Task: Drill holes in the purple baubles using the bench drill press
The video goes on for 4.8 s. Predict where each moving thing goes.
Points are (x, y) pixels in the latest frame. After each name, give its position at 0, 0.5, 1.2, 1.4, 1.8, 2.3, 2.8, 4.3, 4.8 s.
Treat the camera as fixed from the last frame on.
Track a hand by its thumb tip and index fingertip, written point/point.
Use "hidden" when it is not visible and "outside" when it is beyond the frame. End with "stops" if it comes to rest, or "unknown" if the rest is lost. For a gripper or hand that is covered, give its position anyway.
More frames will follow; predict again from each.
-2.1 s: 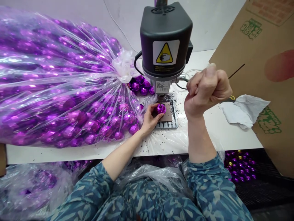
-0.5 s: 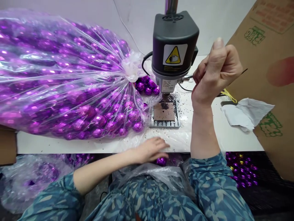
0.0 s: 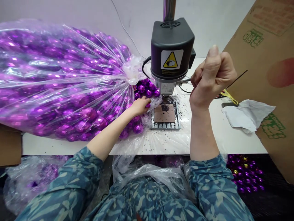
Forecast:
purple faceted bauble: hidden (158, 111) (156, 111) (157, 110) (159, 108) (163, 109) (163, 110) (165, 111) (163, 114)
left hand: (150, 109)/(151, 106) (154, 103)/(157, 104) (155, 105)/(155, 104) (158, 108)/(152, 105) (161, 109)/(154, 105) (166, 113)/(161, 105) (163, 114)/(160, 105) (167, 115)/(162, 107) (166, 118)/(159, 110)
right hand: (217, 48)/(206, 75) (219, 51)/(206, 77) (215, 53)/(203, 80) (220, 55)/(206, 81) (220, 56)/(207, 82) (215, 56)/(204, 82) (214, 57)/(205, 83) (201, 89)/(198, 104) (211, 48)/(205, 74)

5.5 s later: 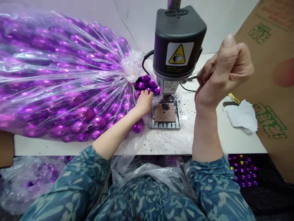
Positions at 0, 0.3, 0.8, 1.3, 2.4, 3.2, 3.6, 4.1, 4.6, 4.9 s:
drill press feed lever: (194, 77) (195, 78) (194, 78) (196, 79) (192, 85) (194, 77) stops
purple faceted bauble: hidden hidden (160, 109) (165, 110) (165, 110) (160, 161) hidden hidden hidden hidden
left hand: (152, 101)/(155, 100) (153, 97)/(153, 93) (163, 110)/(159, 104) (167, 115)/(164, 105) (168, 115)/(163, 105) (167, 156)/(167, 151) (144, 110)/(147, 108) (154, 101)/(156, 103) (161, 108)/(156, 102) (164, 109)/(158, 102)
right hand: (242, 36)/(217, 71) (236, 39)/(217, 71) (233, 41)/(216, 73) (235, 44)/(214, 76) (206, 94)/(202, 107) (245, 33)/(220, 69) (239, 31)/(217, 69) (235, 34)/(215, 68) (234, 39)/(213, 72) (237, 40)/(213, 73)

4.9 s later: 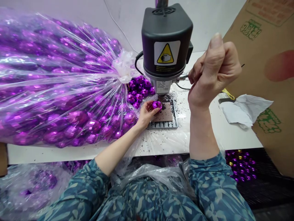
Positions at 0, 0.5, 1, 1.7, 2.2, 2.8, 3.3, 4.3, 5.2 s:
drill press feed lever: (186, 77) (185, 77) (184, 80) (185, 84) (186, 78) (185, 77) (186, 76) (188, 77) (185, 80)
purple faceted bauble: (157, 106) (161, 109) (162, 109) (161, 109) (159, 117) hidden hidden hidden hidden
purple faceted bauble: hidden hidden hidden hidden hidden hidden (158, 115) (162, 110) (162, 109)
left hand: (160, 108)/(153, 102) (165, 114)/(159, 104) (165, 113)/(159, 105) (166, 113)/(159, 105) (164, 121)/(157, 114) (144, 100)/(147, 97) (160, 120)/(158, 107) (165, 114)/(161, 103) (165, 114)/(159, 105)
right hand: (222, 36)/(203, 71) (220, 40)/(203, 72) (212, 67)/(202, 92) (198, 91)/(193, 105) (225, 41)/(205, 74) (218, 44)/(203, 78) (222, 44)/(203, 79) (224, 49)/(206, 82) (211, 73)/(200, 97)

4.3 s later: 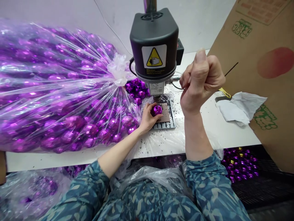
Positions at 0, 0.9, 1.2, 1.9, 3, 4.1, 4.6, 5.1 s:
drill press feed lever: (178, 78) (176, 81) (178, 84) (177, 78) (177, 71) (179, 72) stops
purple faceted bauble: (158, 110) (157, 110) (157, 110) (156, 112) (147, 163) hidden hidden hidden
right hand: (206, 51)/(196, 82) (198, 73)/(192, 97) (191, 86)/(189, 102) (206, 30)/(196, 74) outside/(198, 47) outside/(198, 48) outside/(199, 48) outside/(197, 49)

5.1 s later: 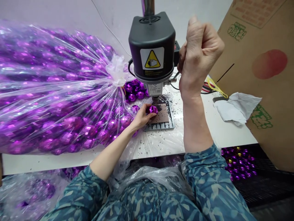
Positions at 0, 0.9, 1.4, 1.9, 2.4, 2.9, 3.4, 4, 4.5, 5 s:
drill press feed lever: (177, 74) (175, 74) (173, 79) (174, 83) (175, 86) (172, 78) (173, 78) (174, 79) stops
purple faceted bauble: (153, 110) (158, 111) (157, 110) (157, 111) (158, 111) (162, 146) hidden hidden hidden hidden
purple faceted bauble: (136, 110) (136, 110) (136, 110) (136, 110) (136, 110) (136, 110) (137, 106) (139, 100) (153, 110) (157, 110)
left hand: (156, 114)/(152, 106) (162, 115)/(156, 106) (161, 115)/(155, 107) (161, 115)/(154, 107) (161, 115)/(154, 107) (166, 152)/(163, 142) (139, 111)/(147, 108) (144, 103)/(140, 96) (154, 108)/(149, 106) (160, 114)/(155, 107)
right hand: outside/(194, 51) outside/(195, 52) (197, 48)/(192, 84) (192, 79)/(188, 99) (187, 91)/(189, 105) (200, 37)/(193, 68) (203, 34)/(195, 70) (202, 38)/(190, 69) (206, 43)/(193, 72) (205, 44)/(194, 74)

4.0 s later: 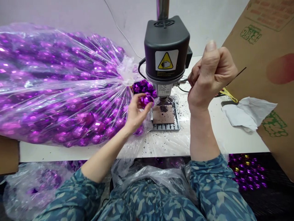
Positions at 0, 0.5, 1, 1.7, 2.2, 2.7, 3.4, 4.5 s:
drill press feed lever: (186, 80) (187, 81) (187, 82) (184, 83) (185, 87) (185, 80) stops
purple faceted bauble: (147, 101) (159, 110) (163, 111) (164, 111) (164, 112) (165, 141) hidden hidden
left hand: (151, 103)/(148, 96) (161, 109)/(155, 107) (166, 115)/(162, 108) (166, 115)/(161, 108) (166, 115)/(161, 108) (168, 146)/(165, 136) (136, 111)/(142, 111) (146, 101)/(149, 98)
right hand: (218, 42)/(202, 72) (223, 47)/(205, 75) (222, 48)/(206, 77) (205, 82)/(198, 101) (197, 95)/(197, 108) (221, 36)/(207, 69) (220, 37)/(206, 70) (218, 37)/(205, 73)

